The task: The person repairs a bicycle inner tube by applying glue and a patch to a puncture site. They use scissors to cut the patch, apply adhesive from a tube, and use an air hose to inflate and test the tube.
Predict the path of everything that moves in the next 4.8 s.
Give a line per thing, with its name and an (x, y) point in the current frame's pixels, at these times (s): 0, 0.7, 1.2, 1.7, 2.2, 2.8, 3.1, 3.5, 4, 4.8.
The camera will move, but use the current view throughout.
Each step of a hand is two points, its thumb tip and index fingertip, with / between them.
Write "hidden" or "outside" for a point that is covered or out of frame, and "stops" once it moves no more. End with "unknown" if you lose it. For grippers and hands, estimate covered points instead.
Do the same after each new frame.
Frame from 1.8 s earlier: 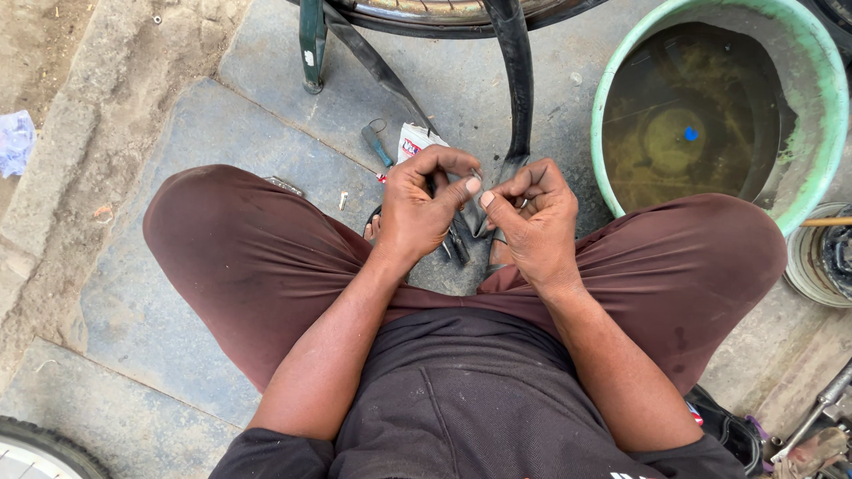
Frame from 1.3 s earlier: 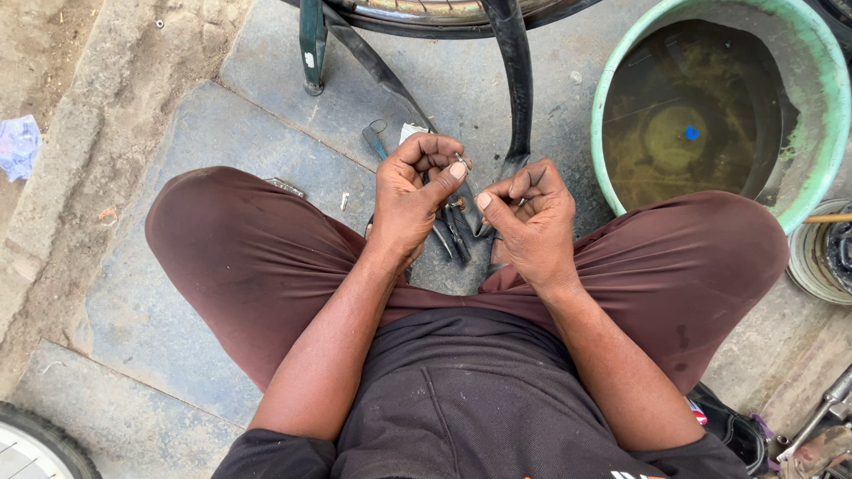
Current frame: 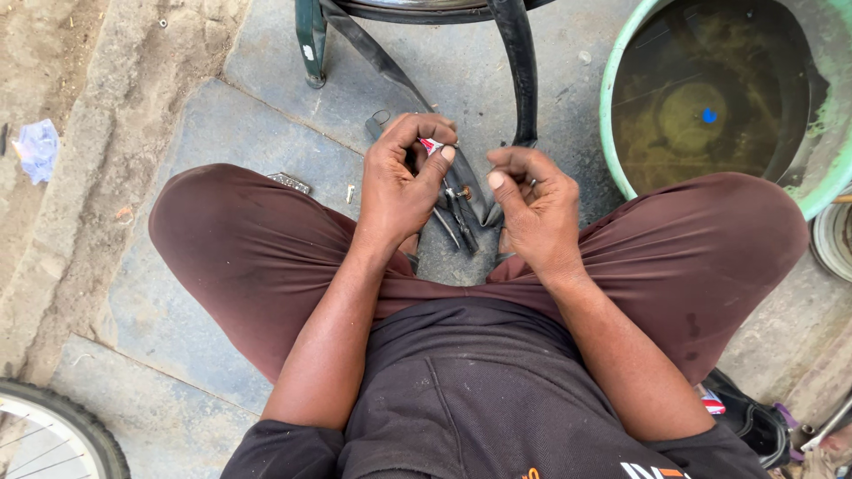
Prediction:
small metal valve pin: (446, 145) (478, 159) (492, 166) (555, 141) (555, 132) (516, 140) (506, 156) (508, 158) (506, 170) hidden
crumpled grey glue tube: hidden hidden hidden hidden hidden (487, 110) (498, 124) (505, 120) (505, 128) (524, 131)
left hand: (449, 151)/(450, 137) (475, 167)/(473, 154) (433, 146)/(446, 131) (374, 25)/(395, 39) (430, 187)/(428, 192) (489, 120)/(497, 120) (499, 129)/(510, 133) (503, 128)/(515, 136) (498, 127)/(516, 143) (461, 94)/(461, 87)
right hand: (491, 175)/(492, 158) (503, 170)/(496, 165) (512, 175)/(498, 165) (554, 152)/(561, 143) (557, 138)/(564, 128) (521, 151)/(521, 144) (512, 164)/(510, 154) (509, 168)/(516, 158) (518, 174)/(522, 156) (519, 165)/(535, 155)

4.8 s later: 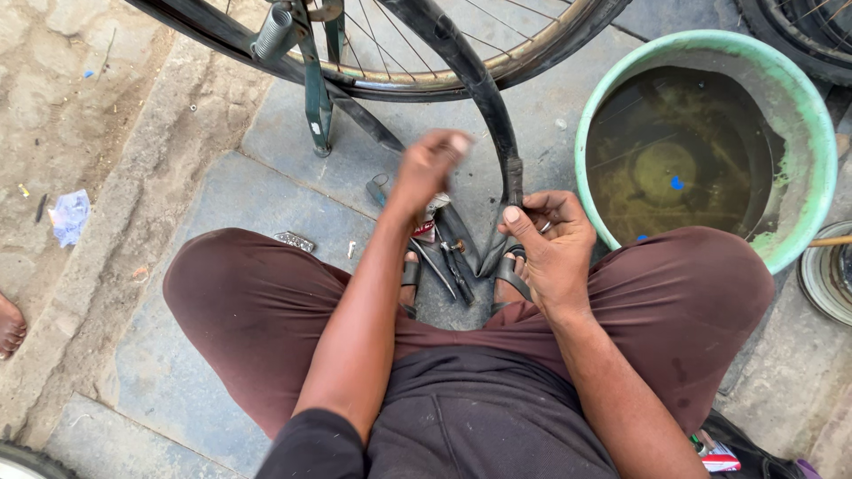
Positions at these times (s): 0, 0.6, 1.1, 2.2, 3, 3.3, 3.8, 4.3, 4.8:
crumpled grey glue tube: (514, 184) (482, 208) hidden hidden hidden hidden hidden hidden hidden
white and red patch packet: (430, 217) (447, 222) (494, 215) (753, 475) hidden hidden hidden hidden hidden
left hand: (459, 151)/(460, 146) (420, 191)/(411, 192) (447, 191)/(444, 197) (535, 229)/(546, 198) (494, 234)/(496, 206) (502, 222)/(509, 207) (517, 334)/(518, 335) outside (480, 243)/(482, 255)
right hand: (510, 213)/(525, 204) (491, 215)/(494, 202) (474, 217)/(471, 203) (831, 416)/outside (506, 244)/(512, 230) (516, 233)/(521, 220) (543, 223)/(554, 216) (522, 238)/(528, 231) (514, 237)/(515, 224)

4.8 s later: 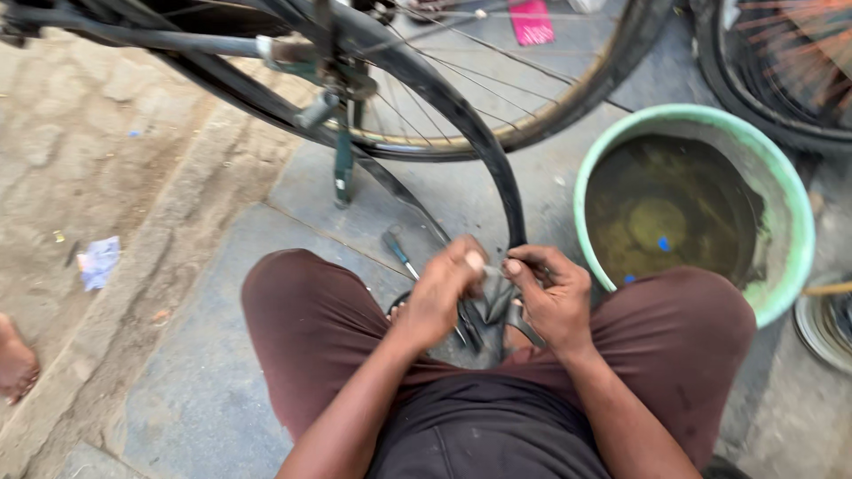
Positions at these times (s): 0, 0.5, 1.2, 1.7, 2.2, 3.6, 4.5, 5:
small metal valve pin: (498, 271) (498, 261) (501, 263) (502, 273) (500, 300) (510, 271) (604, 267) (662, 265)
left hand: (482, 264)/(484, 276) (485, 250)/(488, 268) (493, 256)/(487, 267) (494, 272)/(495, 286) (504, 300)/(497, 321) (498, 278)/(496, 277) (511, 265)/(501, 265) (511, 253)/(504, 253)
right hand: (510, 265)/(511, 254) (507, 267)/(507, 260) (508, 268)/(506, 263) (508, 273)/(514, 266) (503, 296)/(514, 303) (529, 270)/(528, 256) (525, 270)/(524, 267) (703, 240)/(690, 238)

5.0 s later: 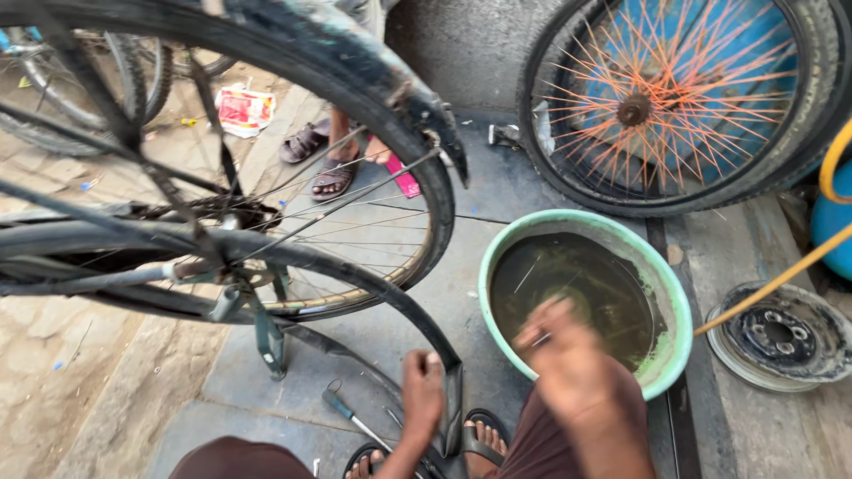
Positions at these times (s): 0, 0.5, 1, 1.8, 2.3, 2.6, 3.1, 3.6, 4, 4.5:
small metal valve pin: (539, 341) (494, 274) (480, 289) (547, 270) (421, 348) stops
black rubber inner tube: (426, 326) (427, 321) (416, 308) (363, 317) (351, 320) (332, 324) (318, 329) (309, 330) (305, 336) (302, 337)
left hand: (435, 359)/(431, 360) (430, 404)/(408, 407) (436, 366)/(436, 370) (401, 334)/(401, 339) (418, 358)/(422, 354) (415, 358)/(417, 350) (412, 359)/(408, 352) stops
right hand: (560, 311)/(551, 312) (509, 287)/(502, 286) (493, 281)/(490, 261) (535, 282)/(540, 269) (423, 350)/(429, 336) (421, 352)/(426, 342) (421, 357)/(420, 346) (458, 332)/(457, 327) (435, 346)/(444, 325) (429, 350)/(442, 328)

